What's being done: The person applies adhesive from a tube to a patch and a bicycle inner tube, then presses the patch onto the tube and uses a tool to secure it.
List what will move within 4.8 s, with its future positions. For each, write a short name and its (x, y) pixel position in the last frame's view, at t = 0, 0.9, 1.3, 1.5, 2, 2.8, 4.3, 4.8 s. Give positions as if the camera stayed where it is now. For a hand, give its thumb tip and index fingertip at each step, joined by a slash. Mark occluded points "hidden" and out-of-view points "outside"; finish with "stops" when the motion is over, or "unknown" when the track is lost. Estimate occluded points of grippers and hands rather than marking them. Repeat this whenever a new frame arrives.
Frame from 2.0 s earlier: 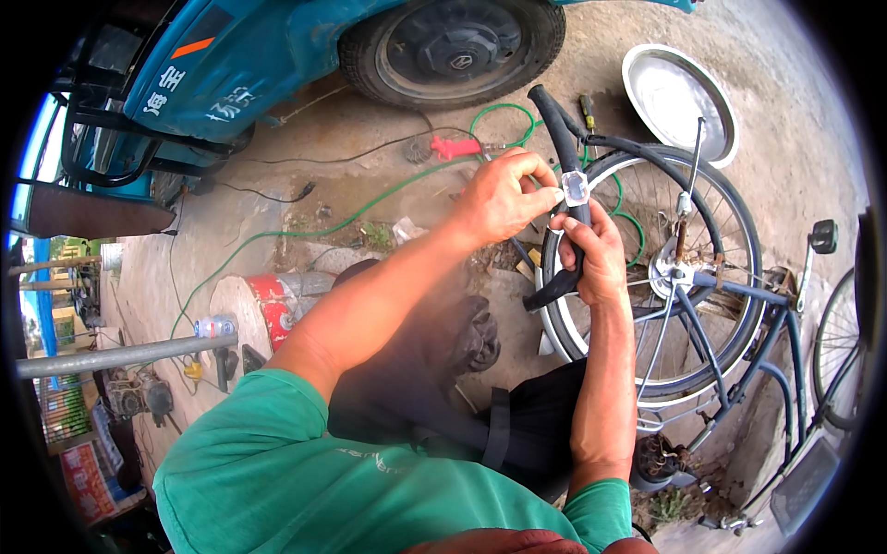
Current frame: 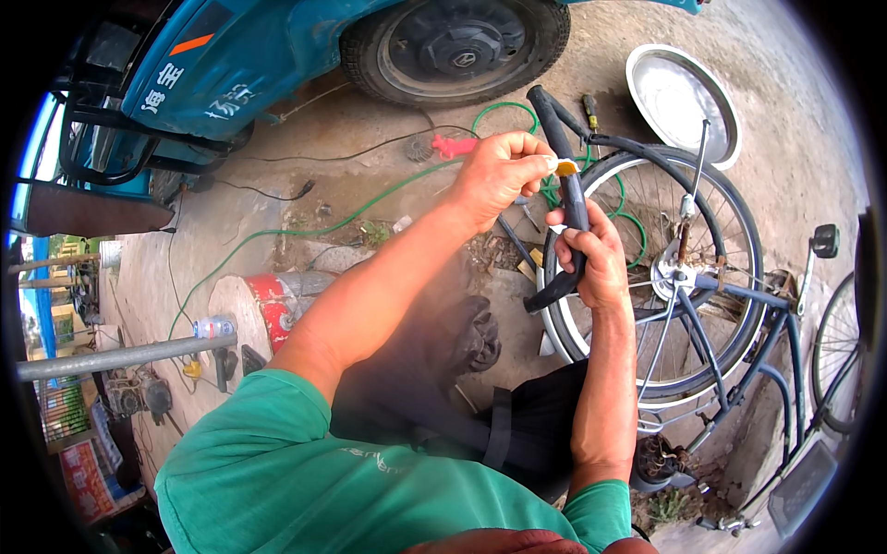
black bicycle inner tube: hidden (551, 137) (554, 190) (558, 194) (558, 191) (556, 189) (546, 138) (546, 136)
small tire patch with film backing: (564, 168) (557, 162) (543, 159) (547, 161) (545, 159) (545, 158) (547, 161) (550, 163)
left hand: (551, 160)/(550, 161) (537, 149)/(541, 154) (526, 148)/(529, 152) (528, 148)/(532, 151) (527, 146)/(529, 149) (524, 147)/(527, 150) (530, 151)/(530, 155) (533, 156)/(534, 159)

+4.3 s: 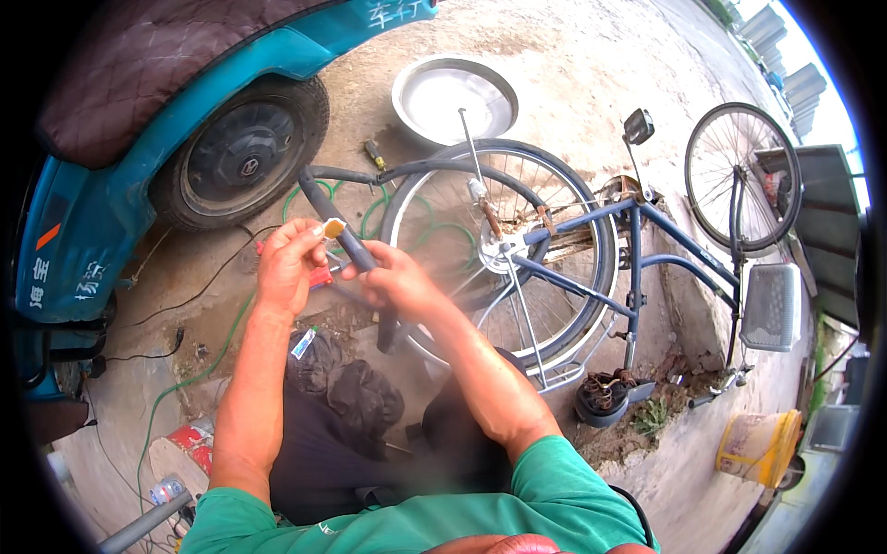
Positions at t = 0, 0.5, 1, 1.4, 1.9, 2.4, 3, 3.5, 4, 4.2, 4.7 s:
black bicycle inner tube: (326, 208) (325, 206) (326, 207) (325, 207) (327, 208) (328, 209) (329, 215) (339, 211) (344, 206) (351, 210) (353, 209)
small tire patch with film backing: (333, 227) (335, 228) (335, 228) (338, 230) (341, 233) (347, 239) (347, 248) (357, 253) (356, 251) (359, 245) (365, 244)
right hand: (364, 279)/(350, 248) (366, 279)/(350, 249) (365, 278)/(351, 248) (365, 278)/(350, 248) (364, 277)/(350, 249) (363, 275)/(349, 249) (356, 269)/(348, 257) (359, 253)/(355, 269) (358, 258)/(350, 263) (362, 253)/(351, 254) (360, 254)/(353, 254)

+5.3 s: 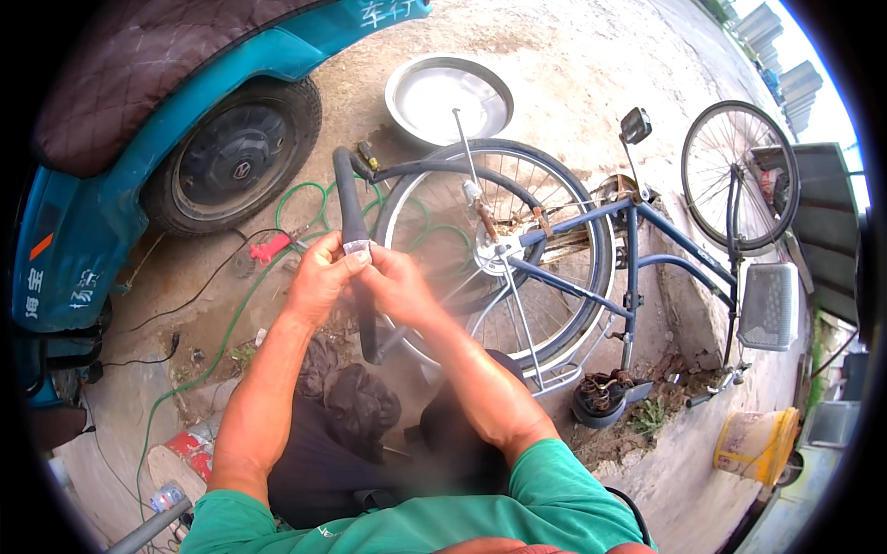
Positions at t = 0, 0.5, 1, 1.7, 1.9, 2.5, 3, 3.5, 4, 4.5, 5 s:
right hand: (355, 260)/(343, 264) (356, 266)/(344, 264) (355, 273)/(342, 261) (357, 273)/(343, 260) (354, 274)/(341, 262) (354, 264)/(342, 266) (357, 267)/(344, 262) (357, 273)/(345, 259) (358, 276)/(344, 256) (353, 280)/(339, 260) (357, 274)/(343, 256)

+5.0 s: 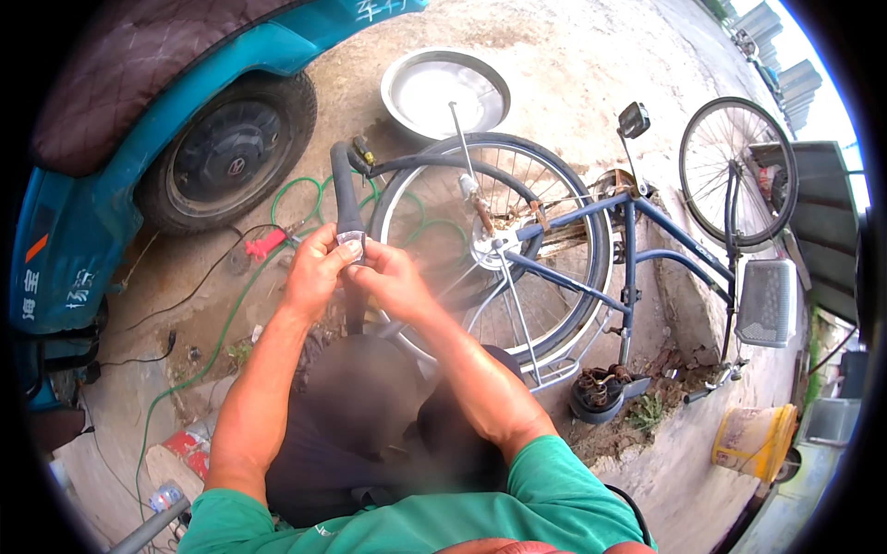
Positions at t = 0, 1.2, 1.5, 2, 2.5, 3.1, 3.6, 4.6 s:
black bicycle inner tube: (346, 208) (442, 205) (603, 165) (555, 191) (547, 191) (553, 187) (560, 203) (565, 190)
small tire patch with film backing: (351, 244) (463, 240) (596, 205) (557, 215) (556, 216) (565, 217) (569, 228) (558, 221)
screwdriver with black and yellow handle: (367, 157) (367, 157) (367, 157) (367, 157) (367, 157) (367, 157) (381, 164) (581, 178)
left hand: (352, 234)/(358, 238) (372, 169)/(391, 157) (592, 134)/(580, 118) (494, 249)/(490, 243) (354, 270)/(348, 259) (327, 257)/(326, 251) (374, 163)/(383, 157) (580, 172)/(584, 173)
right hand: (351, 269)/(337, 251) (458, 248)/(448, 254) (589, 207)/(576, 200) (557, 221)/(568, 220) (558, 221)/(556, 205) (568, 227)/(564, 205) (571, 240)/(569, 215) (559, 233)/(562, 207)

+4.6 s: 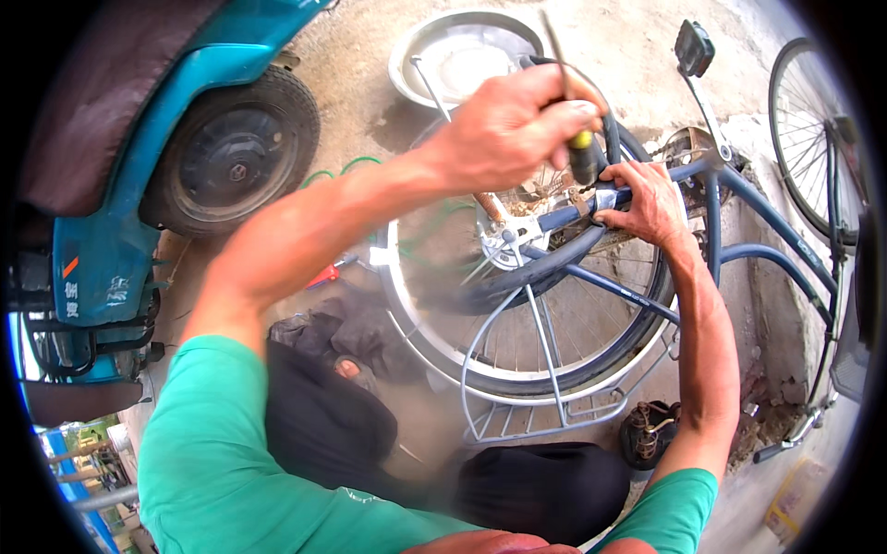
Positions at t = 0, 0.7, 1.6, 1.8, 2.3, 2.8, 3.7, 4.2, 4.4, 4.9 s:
black bicycle inner tube: (611, 155) (586, 235) (587, 237) (585, 233) (584, 235) (579, 237) stops
screwdriver with black and yellow handle: (574, 118) (634, 126) (605, 171) (600, 147) (608, 165) (619, 194) (646, 208) (651, 203) (656, 173) (654, 151)
left hand: (583, 112)/(597, 115) (639, 128)/(643, 133) (616, 167)/(616, 170) (619, 156)/(622, 151) (620, 170)/(624, 159) (613, 206)/(618, 197) (639, 208)/(650, 195) (651, 201)/(654, 191) (663, 185)/(668, 175) (664, 147)/(661, 147)
right hand: (607, 217)/(609, 179) (605, 219)/(610, 174) (606, 215)/(610, 173) (603, 214)/(605, 167) (599, 219)/(604, 161) (599, 215)/(597, 156) (593, 215)/(604, 169) (594, 215)/(604, 168) (595, 215)/(607, 166) (596, 221)/(610, 171)

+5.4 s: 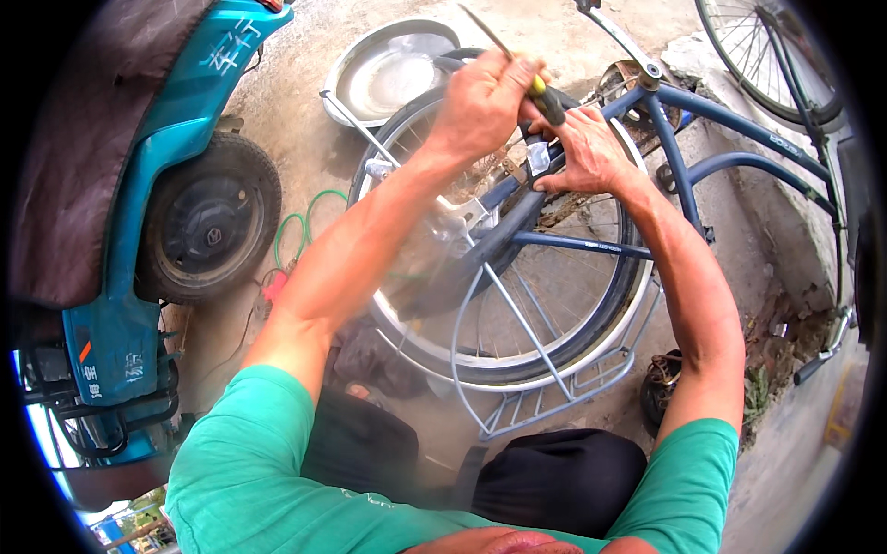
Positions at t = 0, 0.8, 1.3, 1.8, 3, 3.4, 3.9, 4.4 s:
screwdriver with black and yellow handle: (527, 76) (512, 110) (512, 118) (512, 125) (559, 126) (544, 118) (525, 95) (348, 262)
left hand: (537, 74)/(542, 89) (511, 89)/(520, 100) (511, 97)/(520, 111) (512, 111)/(523, 122) (571, 139)/(578, 123) (560, 115)/(554, 114) (534, 89)/(540, 97) (348, 243)/(360, 262)

